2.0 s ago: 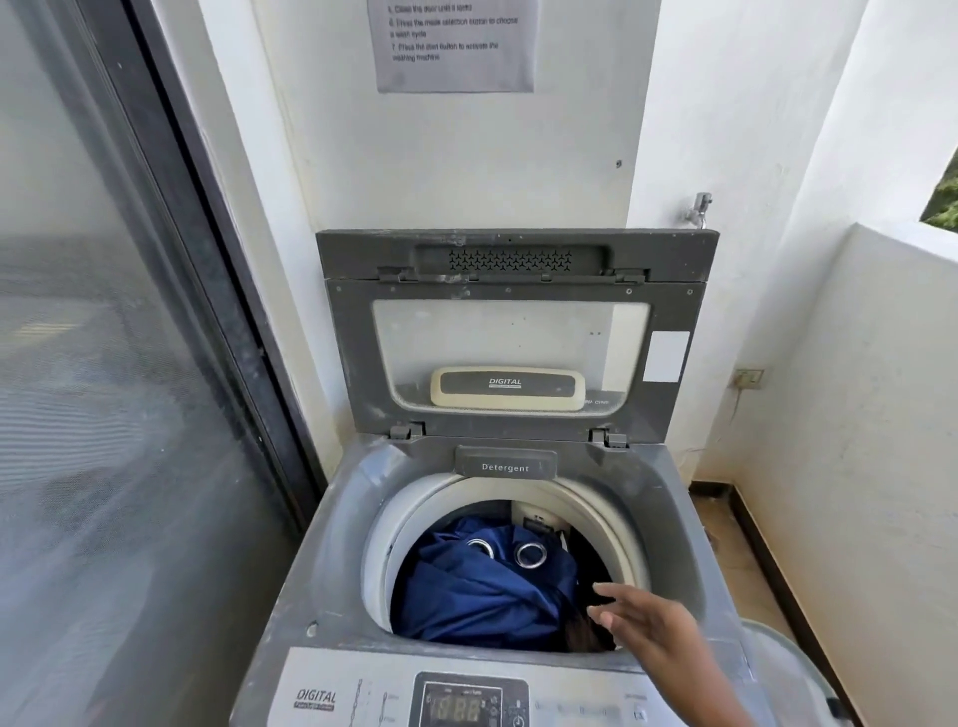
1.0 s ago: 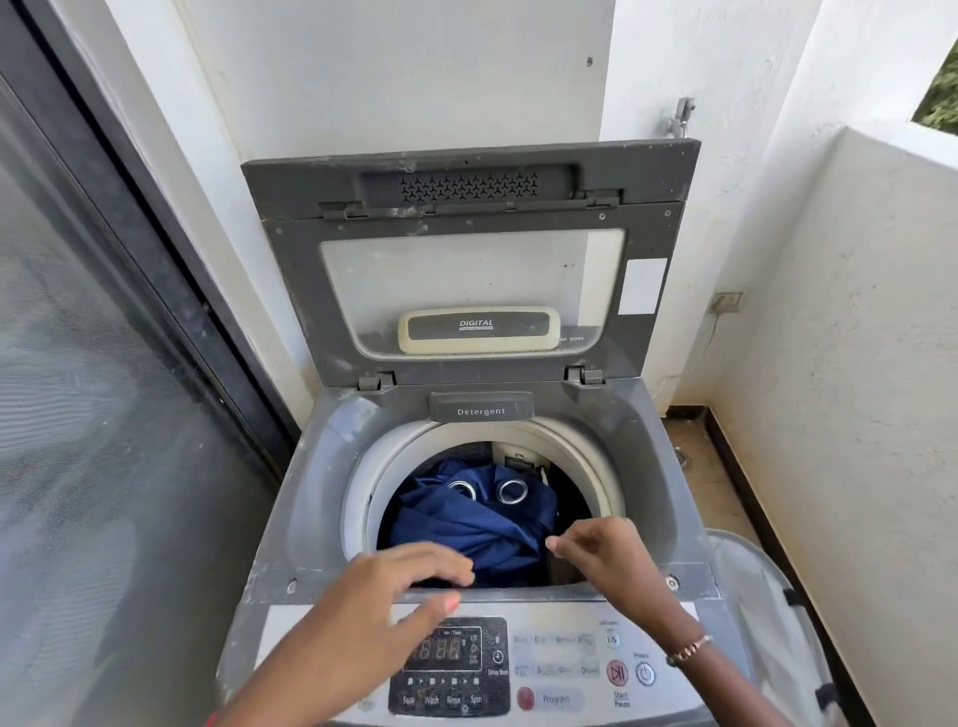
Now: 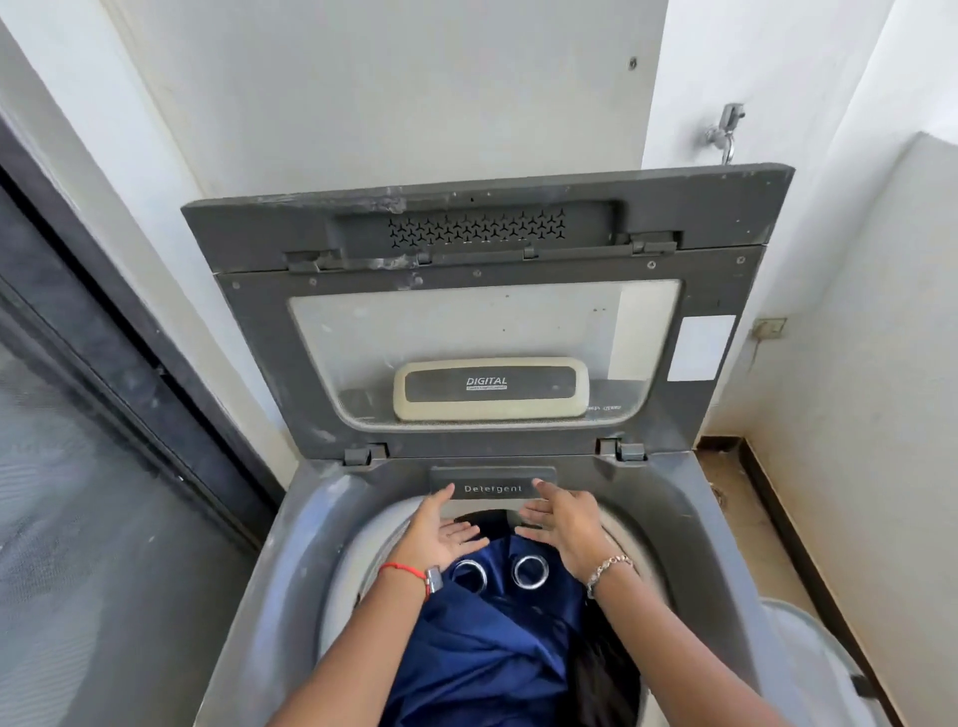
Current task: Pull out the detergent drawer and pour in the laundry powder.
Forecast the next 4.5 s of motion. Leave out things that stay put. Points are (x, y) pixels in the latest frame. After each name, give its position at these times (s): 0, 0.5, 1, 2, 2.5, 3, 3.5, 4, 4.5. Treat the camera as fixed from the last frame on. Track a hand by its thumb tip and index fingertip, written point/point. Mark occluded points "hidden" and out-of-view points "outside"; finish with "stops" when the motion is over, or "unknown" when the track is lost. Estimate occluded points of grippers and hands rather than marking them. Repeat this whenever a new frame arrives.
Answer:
grey detergent drawer: (493, 484) (492, 484) (491, 484) (481, 507) stops
left hand: (463, 489)/(459, 519) (460, 471)/(463, 480) (456, 471)/(464, 488) (494, 527)/(491, 559) outside outside outside outside outside
right hand: (531, 486)/(531, 495) (530, 472)/(535, 487) (533, 482)/(538, 486) (572, 531)/(567, 547) outside unknown

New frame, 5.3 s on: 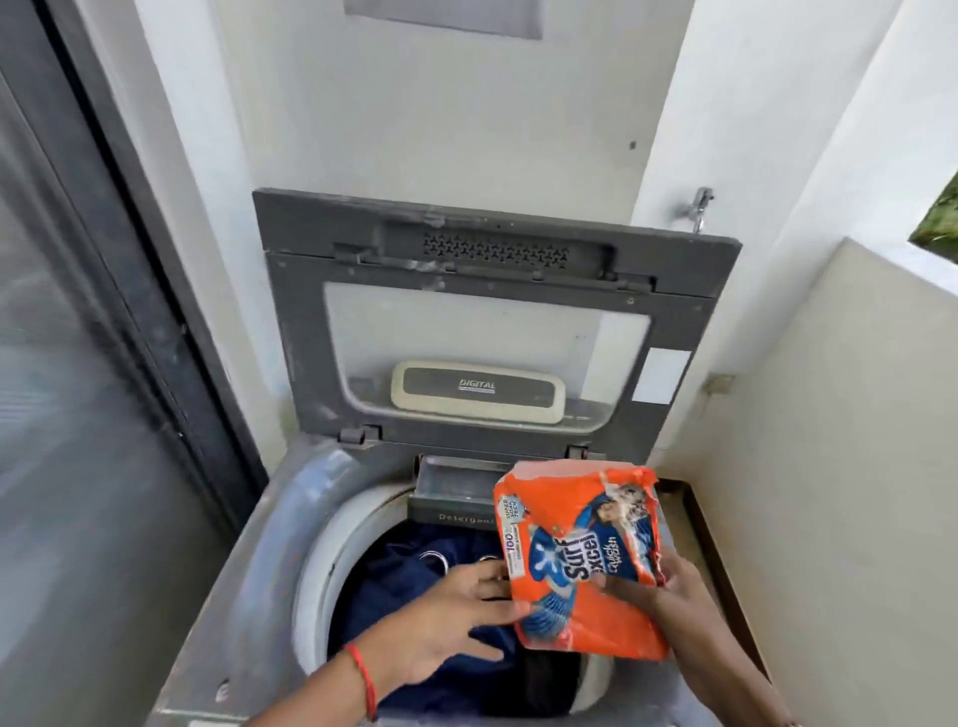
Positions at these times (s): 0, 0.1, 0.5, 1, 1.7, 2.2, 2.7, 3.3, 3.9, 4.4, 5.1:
orange Surf Excel laundry powder packet: (581, 558) (570, 552) (555, 494) (545, 453) (519, 444) (527, 438) (712, 410) outside outside outside outside
left hand: (536, 613)/(536, 580) (530, 602)/(530, 578) (526, 550)/(533, 533) (503, 533)/(506, 522) (487, 557)/(494, 549) (493, 557)/(500, 551) (665, 465)/(654, 422) outside outside outside outside
right hand: (591, 600)/(595, 546) (577, 593)/(584, 536) (544, 578)/(550, 540) (552, 498)/(561, 475) (551, 469)/(557, 421) (556, 468)/(560, 431) (671, 451)/(645, 439) outside outside outside outside

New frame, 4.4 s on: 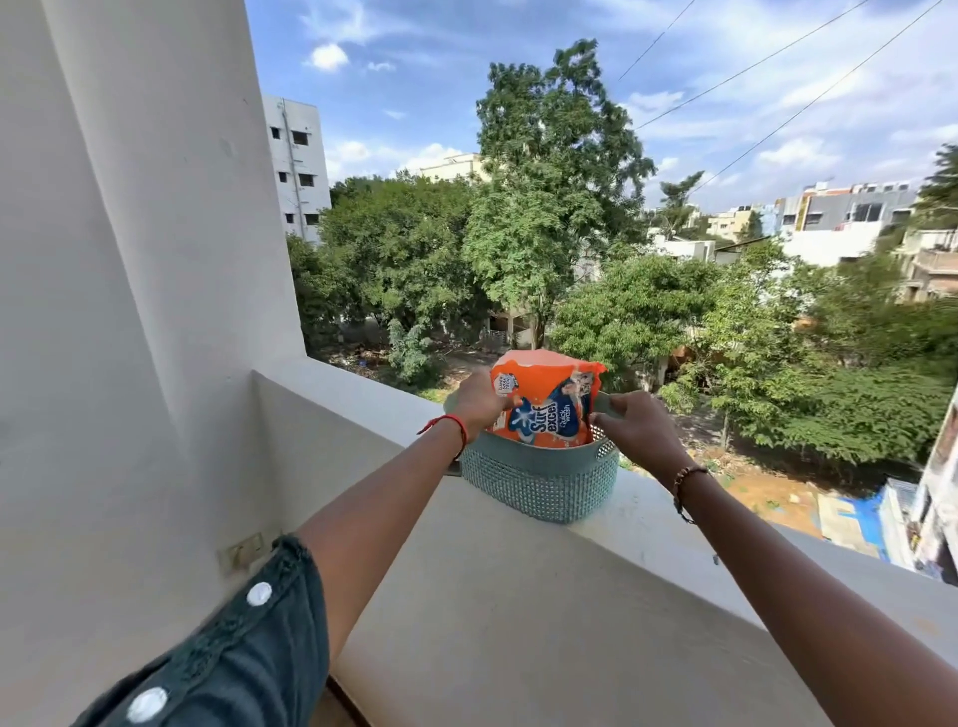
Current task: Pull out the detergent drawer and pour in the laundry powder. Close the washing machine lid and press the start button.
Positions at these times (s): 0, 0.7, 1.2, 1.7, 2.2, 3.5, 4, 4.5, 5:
orange Surf Excel laundry powder packet: (545, 405) (502, 439) hidden hidden hidden hidden hidden hidden hidden
left hand: (521, 401)/(499, 387) (281, 565)/(173, 490) unknown
right hand: (595, 420)/(608, 432) (271, 579)/(307, 528) outside unknown

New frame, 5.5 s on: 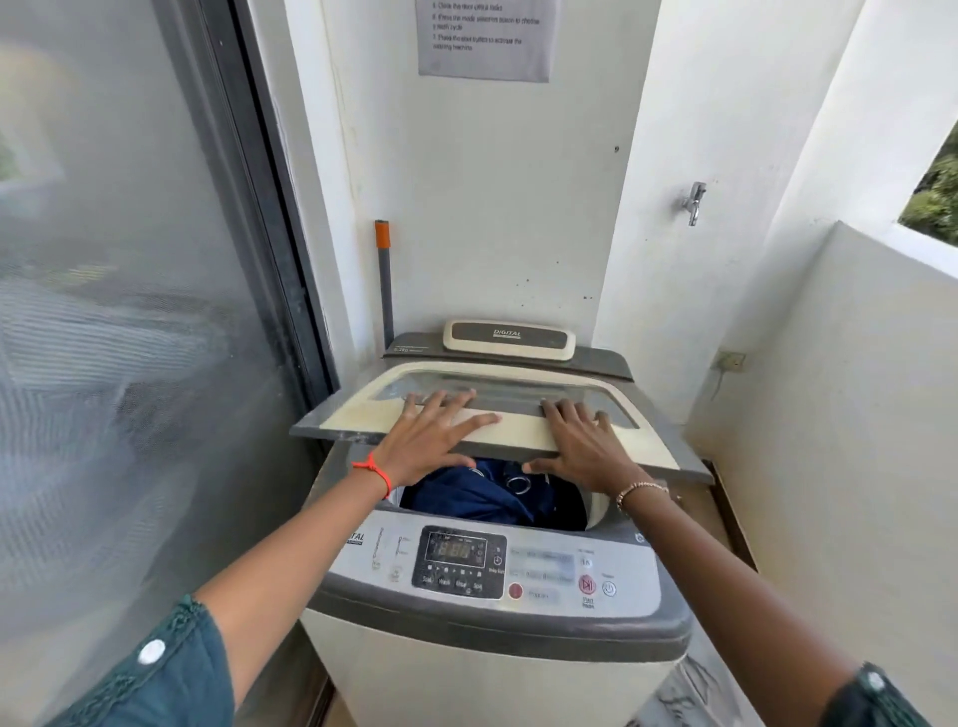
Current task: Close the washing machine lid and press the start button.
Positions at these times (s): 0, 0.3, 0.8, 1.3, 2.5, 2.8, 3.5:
washing machine lid with glass window: (504, 405) (498, 429) stops
left hand: (478, 463)/(496, 411) (473, 502)/(496, 450) (455, 490)/(479, 455) (463, 494)/(480, 459) (471, 512)/(478, 457) (463, 546)/(476, 455) (453, 494)/(465, 456)
right hand: (521, 464)/(546, 397) (518, 519)/(531, 443) (523, 510)/(530, 459) (523, 502)/(529, 454) (600, 589)/(619, 494) (593, 583)/(627, 508) (435, 577)/(504, 491)

